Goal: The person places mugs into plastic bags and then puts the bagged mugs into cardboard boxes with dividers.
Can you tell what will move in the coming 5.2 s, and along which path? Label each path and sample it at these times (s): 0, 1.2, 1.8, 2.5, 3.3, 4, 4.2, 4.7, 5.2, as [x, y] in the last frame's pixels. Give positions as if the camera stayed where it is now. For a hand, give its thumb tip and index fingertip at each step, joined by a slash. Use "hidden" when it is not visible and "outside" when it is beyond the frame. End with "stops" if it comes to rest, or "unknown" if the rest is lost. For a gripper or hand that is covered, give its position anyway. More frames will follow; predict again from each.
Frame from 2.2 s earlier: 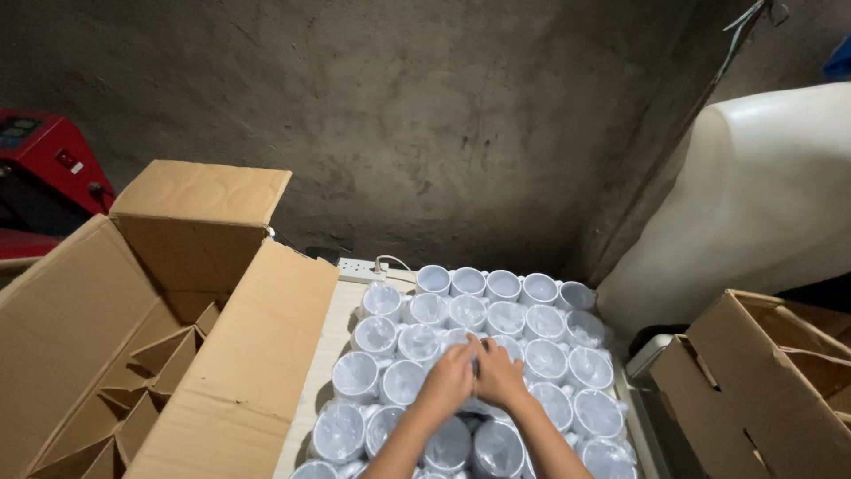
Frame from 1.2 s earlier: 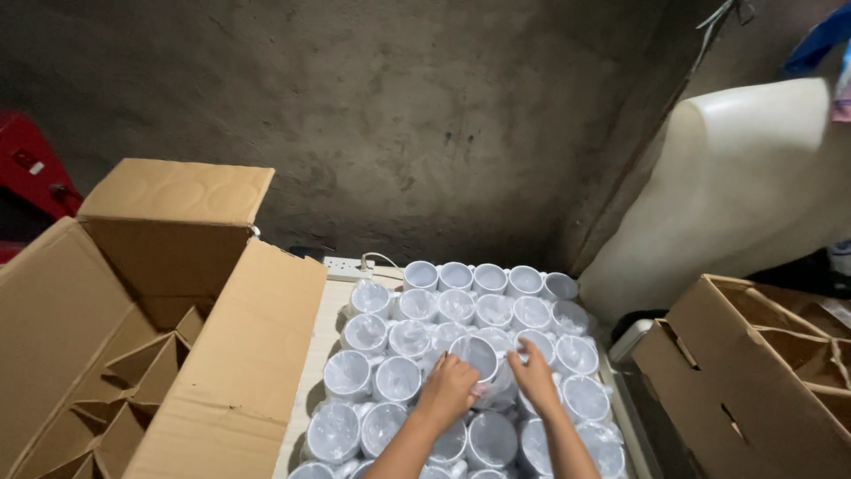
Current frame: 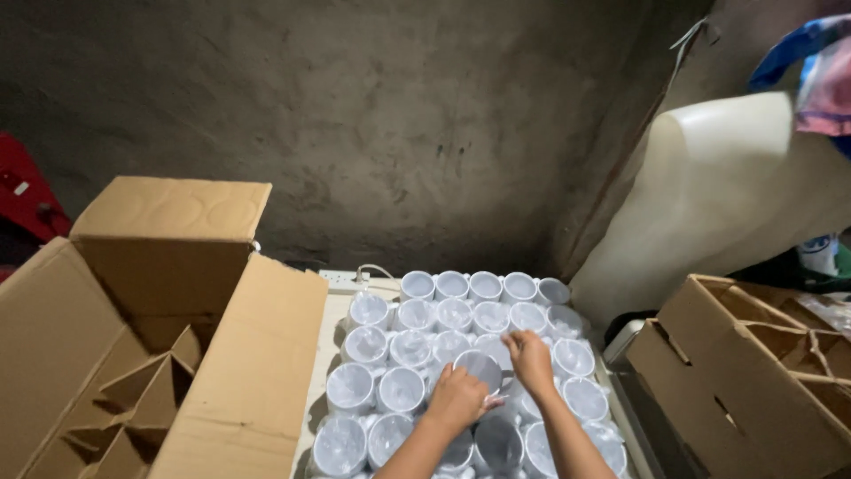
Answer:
white mug: [477, 377] [477, 380] [473, 370] [470, 368] [464, 370] [454, 376] [448, 381] [413, 300] [367, 267]
clear plastic bag: [503, 369] [484, 382] [479, 376] [474, 382] [471, 377] [451, 375] [439, 380] [401, 295] [353, 258]
left hand: [502, 404]/[479, 396] [481, 389]/[482, 352] [478, 383]/[481, 364] [464, 396]/[462, 383] [481, 400]/[470, 391] [444, 371]/[440, 351] [423, 370]/[414, 353] [416, 393]/[403, 377] [411, 376]/[406, 371]
right hand: [502, 339]/[509, 340] [482, 413]/[478, 388] [477, 397]/[475, 382] [473, 383]/[470, 382] [468, 371]/[462, 340] [456, 413]/[449, 342] [463, 407]/[447, 351] [432, 327]/[414, 280] [385, 292]/[367, 256]

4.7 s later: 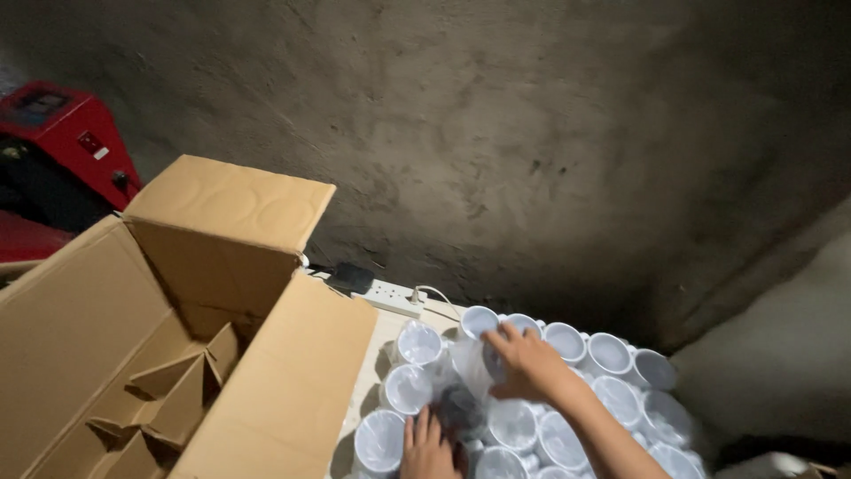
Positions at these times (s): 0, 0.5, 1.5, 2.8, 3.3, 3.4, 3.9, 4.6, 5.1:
white mug: [481, 362] [433, 303] [431, 317] [451, 315] stops
clear plastic bag: [471, 366] [421, 301] [419, 320] [458, 318] stops
white mug: [479, 322] hidden hidden [480, 324] [513, 327] [527, 343] [544, 445] [574, 448] [574, 448]
left hand: [459, 456]/[448, 431] [457, 427]/[452, 420] [458, 428]/[453, 417] [460, 440]/[458, 431] [468, 455]/[461, 426] [469, 453]/[463, 423] [469, 454]/[464, 422] [557, 471]/[543, 421] outside
right hand: [498, 400]/[485, 334] [446, 332]/[434, 286] [443, 335]/[425, 303] [465, 342]/[478, 303] [503, 347]/[517, 292] [512, 363]/[528, 307] [524, 460]/[547, 404] outside/[638, 446] outside

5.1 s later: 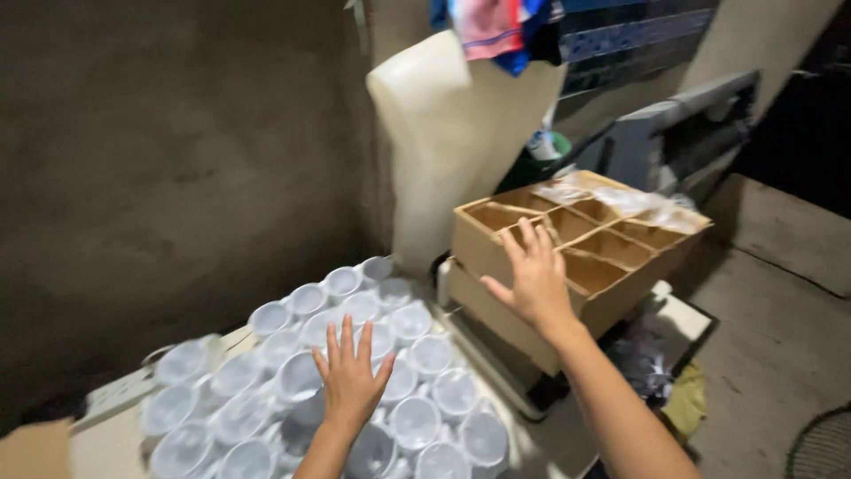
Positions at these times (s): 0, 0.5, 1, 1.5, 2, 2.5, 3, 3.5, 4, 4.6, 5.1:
white mug: [300, 385] [300, 385] [300, 385] [300, 385] [300, 385] [300, 385] [300, 385] [300, 385] [300, 385] [295, 361] [324, 340]
clear plastic bag: [628, 202] [635, 200] [632, 201] [642, 157] [530, 215] [346, 341] [278, 402] [257, 466] [245, 464] [233, 460] [279, 431]
left hand: [391, 356]/[367, 323] [630, 296]/[613, 259] [611, 308]/[603, 294] [618, 304]/[606, 286] [508, 249]/[489, 229] [280, 361]/[302, 340] [244, 443]/[214, 430] outside/[233, 448] outside/[248, 453] outside/[196, 473] [251, 458]/[252, 423]
right hand: [485, 282]/[506, 231] [619, 230]/[636, 207] [608, 219]/[618, 221] [677, 174]/[671, 162] [548, 266]/[540, 265] [408, 340]/[405, 344] [348, 371]/[338, 367] [311, 405]/[281, 385] [311, 410]/[274, 403] [288, 391]/[275, 342] [337, 322]/[336, 290]

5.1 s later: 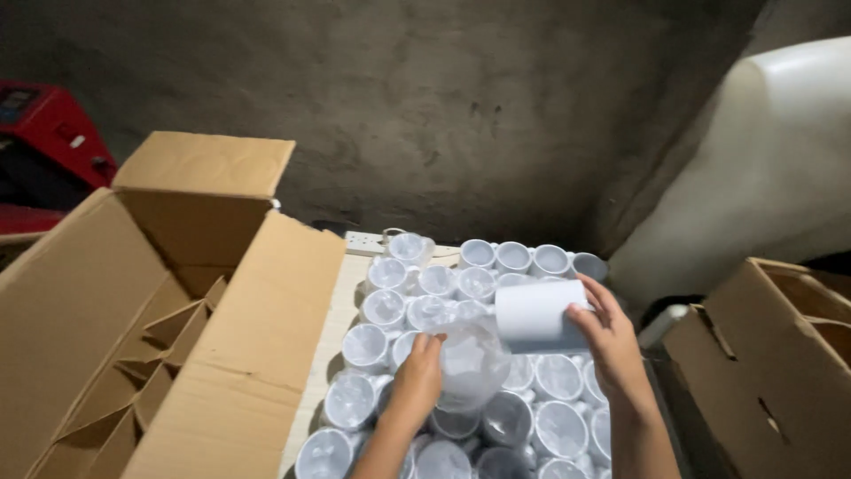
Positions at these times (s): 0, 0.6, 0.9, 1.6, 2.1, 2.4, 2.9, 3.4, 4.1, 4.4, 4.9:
white mug: [541, 317] [525, 357] [512, 363] [488, 362] [497, 364] [494, 361] [494, 361] [488, 359] [473, 363] [479, 363] [483, 357]
clear plastic bag: [469, 362] [512, 396] [493, 380] [484, 385] [521, 380] [527, 359] [519, 357] [513, 354] [468, 366] [478, 352] [482, 348]
left hand: [430, 362]/[444, 337] [485, 366]/[493, 338] [480, 370]/[489, 334] [481, 354]/[479, 330] [511, 390]/[495, 327] [504, 387]/[493, 327] [489, 375]/[492, 325] [492, 381]/[486, 327] [475, 329]/[476, 337] [490, 352]/[483, 346] [507, 402]/[478, 382]
right hand: [567, 310]/[573, 280] [557, 344]/[559, 324] [511, 359]/[538, 324] [480, 370]/[495, 325] [532, 358]/[543, 349] [549, 346]/[548, 350] [522, 332]/[520, 338] [530, 353]/[534, 328] [474, 391]/[476, 334] [472, 382]/[481, 332] [482, 376]/[482, 343]

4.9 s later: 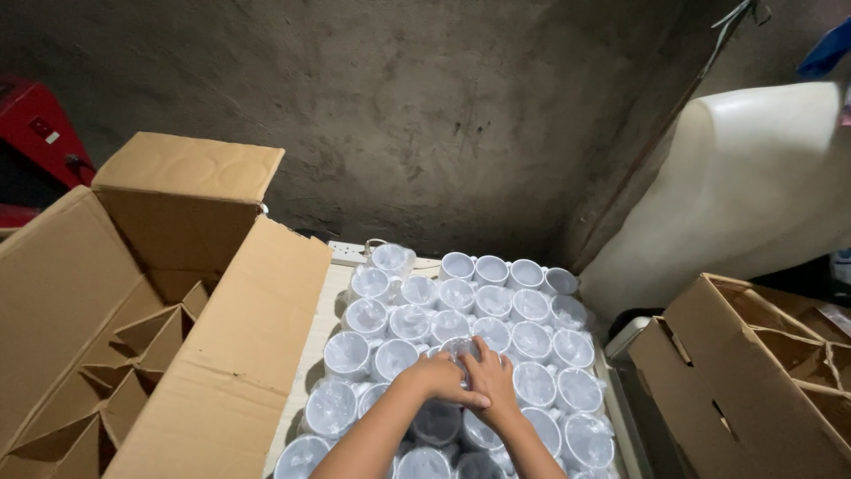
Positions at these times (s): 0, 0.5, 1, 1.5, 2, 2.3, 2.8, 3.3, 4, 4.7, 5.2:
white mug: [461, 365] [459, 362] [457, 364] [437, 367] [449, 373] [441, 293] [422, 242] [420, 251] [424, 261] stops
clear plastic bag: [460, 357] [461, 369] [457, 370] [434, 374] [448, 385] [437, 310] [431, 237] [427, 248] [422, 268] [433, 264] [433, 264]
left hand: [485, 409]/[456, 391] [466, 396]/[449, 375] [459, 381]/[451, 386] [437, 366]/[424, 353] [429, 381]/[428, 361] [433, 382]/[430, 365] [438, 359]/[432, 354] [439, 353]/[434, 349] [439, 356]/[435, 351] [437, 362]/[432, 356] [440, 371]/[436, 365]
right hand: [460, 384]/[460, 351] [457, 394]/[467, 351] [454, 396]/[455, 339] [455, 393]/[438, 347] [471, 382]/[449, 362] [465, 313]/[433, 271] [435, 271]/[407, 240] [430, 273]/[409, 240] [427, 282]/[413, 249] [457, 293]/[453, 259] [454, 286]/[456, 251]

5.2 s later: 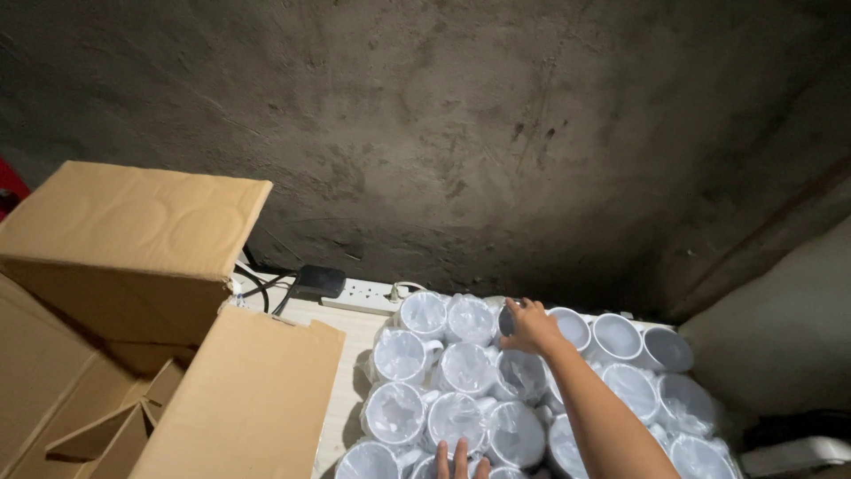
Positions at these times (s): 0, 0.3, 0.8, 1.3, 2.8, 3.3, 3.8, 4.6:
white mug: [516, 323] [523, 316] [528, 397] [536, 455] outside stops
left hand: [485, 459]/[480, 451] [483, 469]/[482, 460] outside/[480, 457] outside/[482, 451] [449, 460]/[449, 439] [431, 422]/[432, 406] outside outside
right hand: [506, 348]/[507, 299] [512, 340]/[514, 286] [524, 422]/[526, 349] [522, 469]/[543, 399] outside outside outside outside

